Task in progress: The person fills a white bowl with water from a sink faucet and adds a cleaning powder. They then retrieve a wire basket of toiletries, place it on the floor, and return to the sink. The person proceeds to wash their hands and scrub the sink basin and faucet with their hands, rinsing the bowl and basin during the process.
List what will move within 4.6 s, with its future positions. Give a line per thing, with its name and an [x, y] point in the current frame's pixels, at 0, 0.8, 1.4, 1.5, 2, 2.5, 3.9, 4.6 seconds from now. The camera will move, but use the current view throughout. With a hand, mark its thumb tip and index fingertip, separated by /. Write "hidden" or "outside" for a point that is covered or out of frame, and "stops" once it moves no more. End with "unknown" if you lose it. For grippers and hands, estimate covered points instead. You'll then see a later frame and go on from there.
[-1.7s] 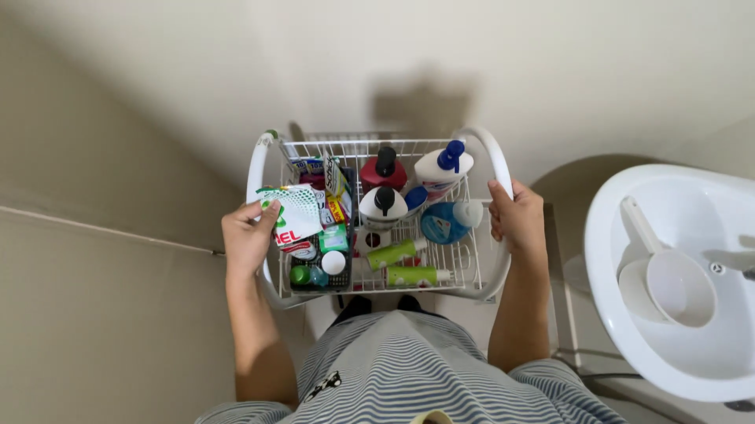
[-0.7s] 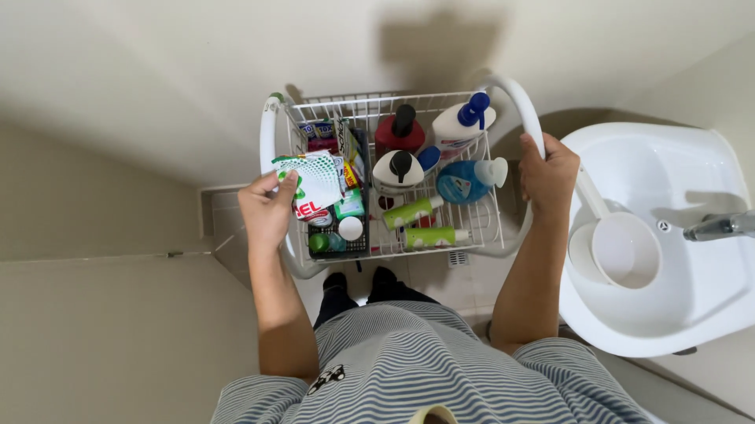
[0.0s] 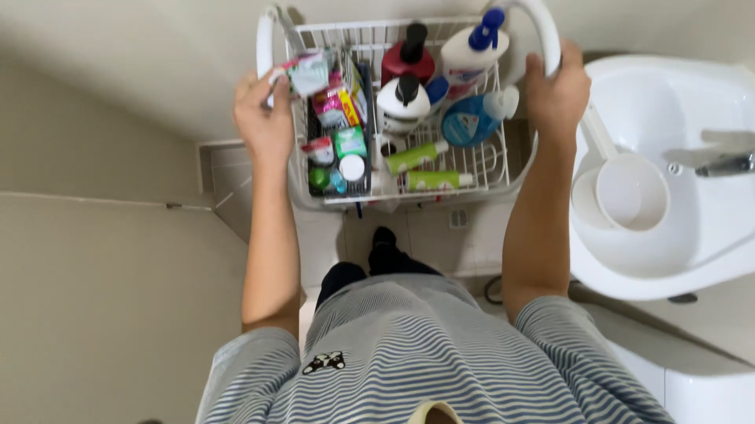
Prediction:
white and green detergent sachet: [304, 74] [379, 227] [364, 159] [359, 145] [323, 116] [326, 120] [323, 114] [323, 114]
door with silver knob: [112, 300] [112, 300] [112, 300] [112, 300] [112, 300] [112, 300] [157, 368] [224, 282]
left hand: [283, 81]/[281, 68] [363, 224]/[363, 225] [353, 191]/[349, 182] [355, 186]/[351, 176] [357, 167]/[358, 161] [363, 167]/[364, 159] outside [279, 345]/[236, 332]
right hand: [533, 57]/[551, 47] [393, 233]/[398, 216] [384, 158]/[386, 152] [375, 145]/[379, 137] [337, 114]/[341, 107] [337, 122]/[340, 101] outside [278, 350]/[264, 323]

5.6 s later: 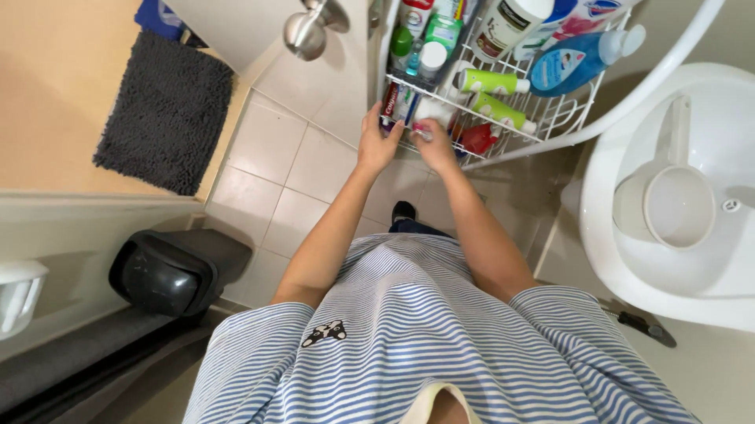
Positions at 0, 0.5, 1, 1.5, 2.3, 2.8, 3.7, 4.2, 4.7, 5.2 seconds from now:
white wire toiletry cart: [495, 77] [468, 74] [469, 62] [468, 59] [469, 57] [472, 58] [518, 63] [518, 63] [518, 63] [508, 56]
door with silver knob: [295, 59] [295, 59] [295, 59] [295, 59] [295, 59] [295, 59] outside outside outside outside
left hand: [402, 124]/[377, 101] [437, 110]/[421, 90] [504, 107]/[502, 89] [633, 101]/[634, 79] [638, 99]/[639, 78] [639, 98]/[651, 65] [279, 0]/outside outside outside outside
right hand: [412, 134]/[421, 121] [506, 136]/[506, 147] [588, 120]/[602, 124] [607, 100]/[596, 106] [608, 99]/[599, 105] [618, 94]/[616, 93] [302, 59]/outside [339, 37]/outside [365, 11]/outside outside

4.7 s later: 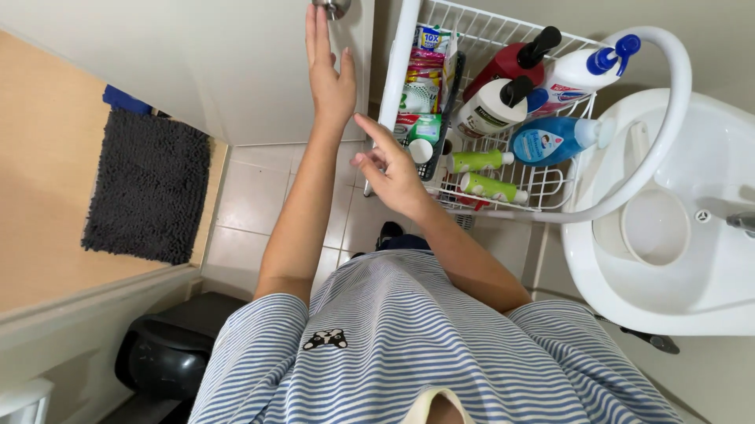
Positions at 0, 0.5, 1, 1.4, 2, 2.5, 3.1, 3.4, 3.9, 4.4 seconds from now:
white wire toiletry cart: [501, 127] [488, 125] [468, 117] [471, 119] [472, 109] [474, 116] [472, 114] [473, 110] [469, 110] [471, 117]
door with silver knob: [230, 65] outside stops
left hand: [345, 53]/[320, 6] [404, 96]/[408, 95] [395, 66]/[394, 68] [401, 64]/[401, 71] [404, 56]/[403, 75] [408, 54]/[408, 70] [405, 48]/[405, 67] [408, 46]/[406, 67] [399, 36]/[399, 59] [398, 37]/[395, 58]
right hand: [359, 161]/[359, 118] [528, 119]/[538, 102] [645, 143]/[655, 142] [648, 133]/[637, 148] [678, 138]/[640, 150] [684, 134]/[641, 151] [673, 135]/[634, 158] [676, 135]/[635, 155] [661, 127]/[634, 141] [664, 131]/[636, 143]

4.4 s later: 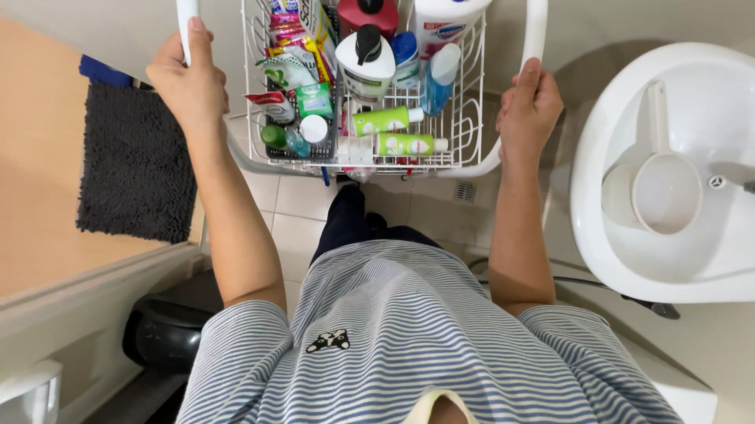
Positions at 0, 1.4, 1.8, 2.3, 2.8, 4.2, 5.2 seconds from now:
left hand: [189, 17]/[209, 40] [344, 196]/[346, 182] [411, 227]/[414, 211] [569, 212]/[583, 193] [678, 227]/[693, 214] outside outside
right hand: [536, 60]/[516, 80] [353, 216]/[350, 183] [414, 249]/[418, 219] [575, 222]/[590, 202] [685, 234]/[708, 221] [694, 151]/[679, 151] [686, 169]/[681, 177]

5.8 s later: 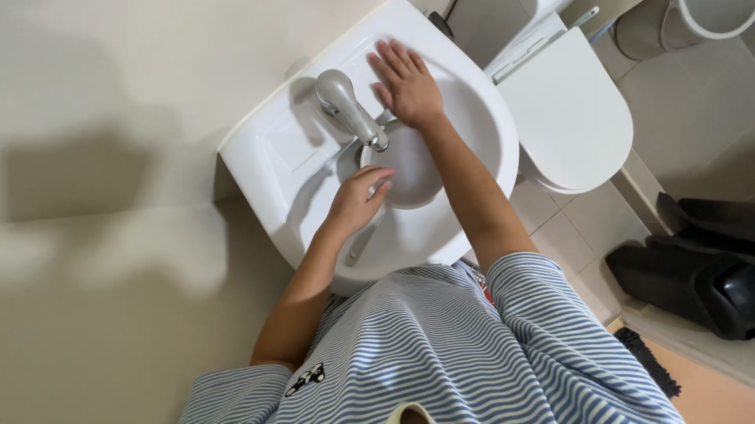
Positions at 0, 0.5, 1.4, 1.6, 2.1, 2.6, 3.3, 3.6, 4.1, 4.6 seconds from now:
left hand: [390, 186]/[394, 172] [412, 181]/[415, 167] [432, 160]/[435, 151] [426, 161]/[427, 154] [397, 178]/[400, 169] [369, 166]/[371, 161] [307, 113]/[308, 96] [310, 115]/[311, 98] [318, 127]/[319, 115] [328, 134]/[330, 119]
right hand: [375, 85]/[372, 55] [366, 109]/[355, 89] [374, 100]/[364, 64] [384, 59]/[398, 17] [391, 92]/[393, 57] [407, 152]/[410, 150] [342, 125]/[322, 103] [316, 99]/[323, 62] [367, 119]/[370, 141] [362, 145]/[360, 122]

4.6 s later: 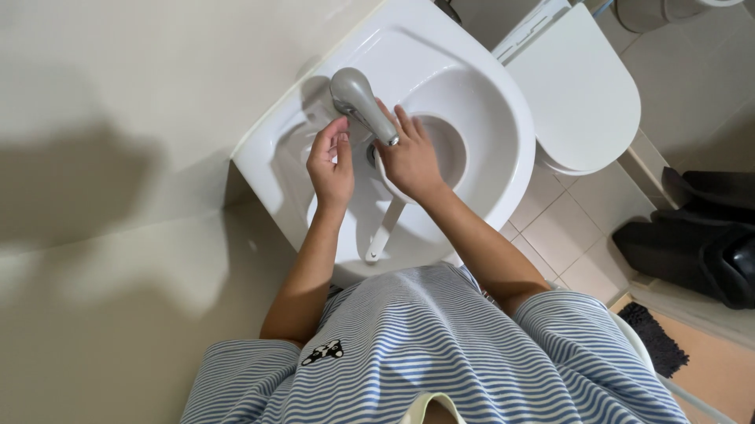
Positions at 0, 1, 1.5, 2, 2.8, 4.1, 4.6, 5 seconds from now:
left hand: [344, 135]/[346, 119] [363, 150]/[360, 132] [333, 127]/[331, 110] [321, 121]/[320, 104] [344, 133]/[346, 121] [350, 138]/[356, 129] [348, 137]/[351, 127] [358, 142]/[362, 131]
right hand: [379, 145]/[377, 121] [418, 140]/[413, 151] [422, 94]/[405, 107] [333, 86]/[343, 73] [371, 115]/[369, 122] [431, 123]/[423, 143] [372, 152]/[356, 122] [373, 142]/[392, 124]

